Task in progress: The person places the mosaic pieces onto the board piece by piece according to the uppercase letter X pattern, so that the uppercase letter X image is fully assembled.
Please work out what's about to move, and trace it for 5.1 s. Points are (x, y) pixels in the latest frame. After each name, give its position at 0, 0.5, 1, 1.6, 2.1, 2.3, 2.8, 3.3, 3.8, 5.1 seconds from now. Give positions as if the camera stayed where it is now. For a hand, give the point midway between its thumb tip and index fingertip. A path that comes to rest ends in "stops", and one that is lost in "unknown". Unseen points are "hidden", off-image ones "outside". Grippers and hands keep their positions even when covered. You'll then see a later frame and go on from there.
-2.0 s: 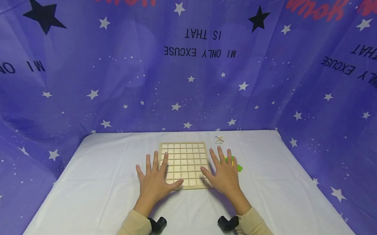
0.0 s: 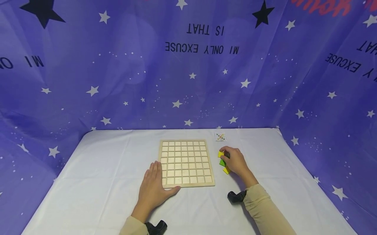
yellow square tile: (221, 154) (209, 148) (198, 147) stops
yellow square tile: hidden hidden (234, 161) (234, 161) (234, 161) (234, 161) (234, 161) (233, 161) (231, 158) (191, 153)
right hand: (220, 155) (208, 148) (196, 146) (195, 148) (203, 147) (216, 148) (236, 159) (236, 162) (232, 158) (191, 153)

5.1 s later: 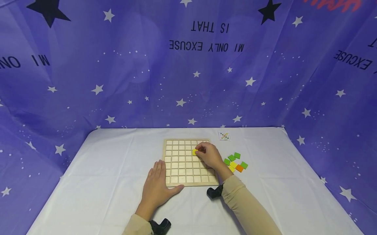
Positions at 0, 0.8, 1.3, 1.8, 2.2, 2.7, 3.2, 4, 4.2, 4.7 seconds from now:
orange square tile: (239, 168) (239, 168) (239, 168) (239, 168) (239, 168) (239, 168) (225, 159) (190, 157) stops
right hand: (194, 152) (197, 155) (223, 158) (240, 168) (238, 169) (238, 169) (224, 160) (189, 158) stops

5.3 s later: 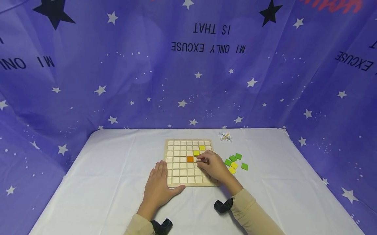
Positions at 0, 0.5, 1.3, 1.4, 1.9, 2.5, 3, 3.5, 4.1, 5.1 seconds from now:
yellow square tile: (234, 166) (234, 165) (234, 165) (234, 165) (219, 161) (190, 163) (184, 165) stops
right hand: (196, 162) (229, 163) (234, 166) (234, 166) (219, 161) (190, 164) (182, 165) (182, 166) (185, 170) (229, 173)

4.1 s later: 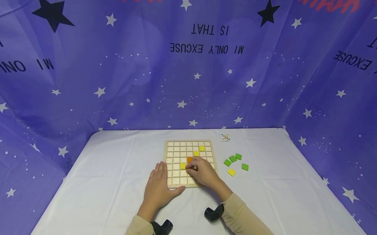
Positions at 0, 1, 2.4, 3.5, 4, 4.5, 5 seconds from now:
yellow square tile: (232, 172) (231, 172) (187, 172) (176, 173) stops
right hand: (185, 170) (229, 174) (189, 173) (175, 175) (185, 173) (226, 157) (239, 156)

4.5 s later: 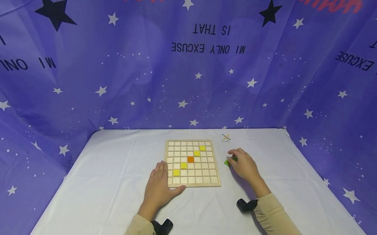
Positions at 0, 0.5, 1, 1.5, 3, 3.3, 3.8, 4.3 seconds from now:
green square tile: (239, 156) (239, 156) (238, 154) (213, 150) (176, 148) stops
right hand: (227, 157) (240, 156) (238, 154) (213, 151) (176, 149) (177, 150) (197, 149) (226, 154)

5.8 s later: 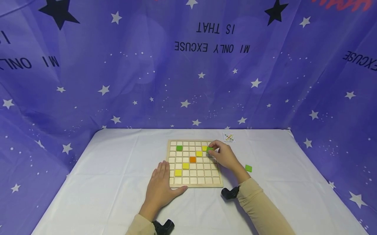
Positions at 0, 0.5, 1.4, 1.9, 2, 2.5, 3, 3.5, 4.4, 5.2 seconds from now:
green square tile: (210, 149) (188, 152) (185, 153) stops
green square tile: (231, 163) (231, 163) (231, 163) (230, 163) (230, 163) (230, 162) (229, 161) (209, 163) (200, 165) (200, 166)
right hand: (207, 150) (185, 152) (184, 155) (202, 152) (208, 153) (229, 160) (227, 163) (206, 164) (197, 166) (211, 164)

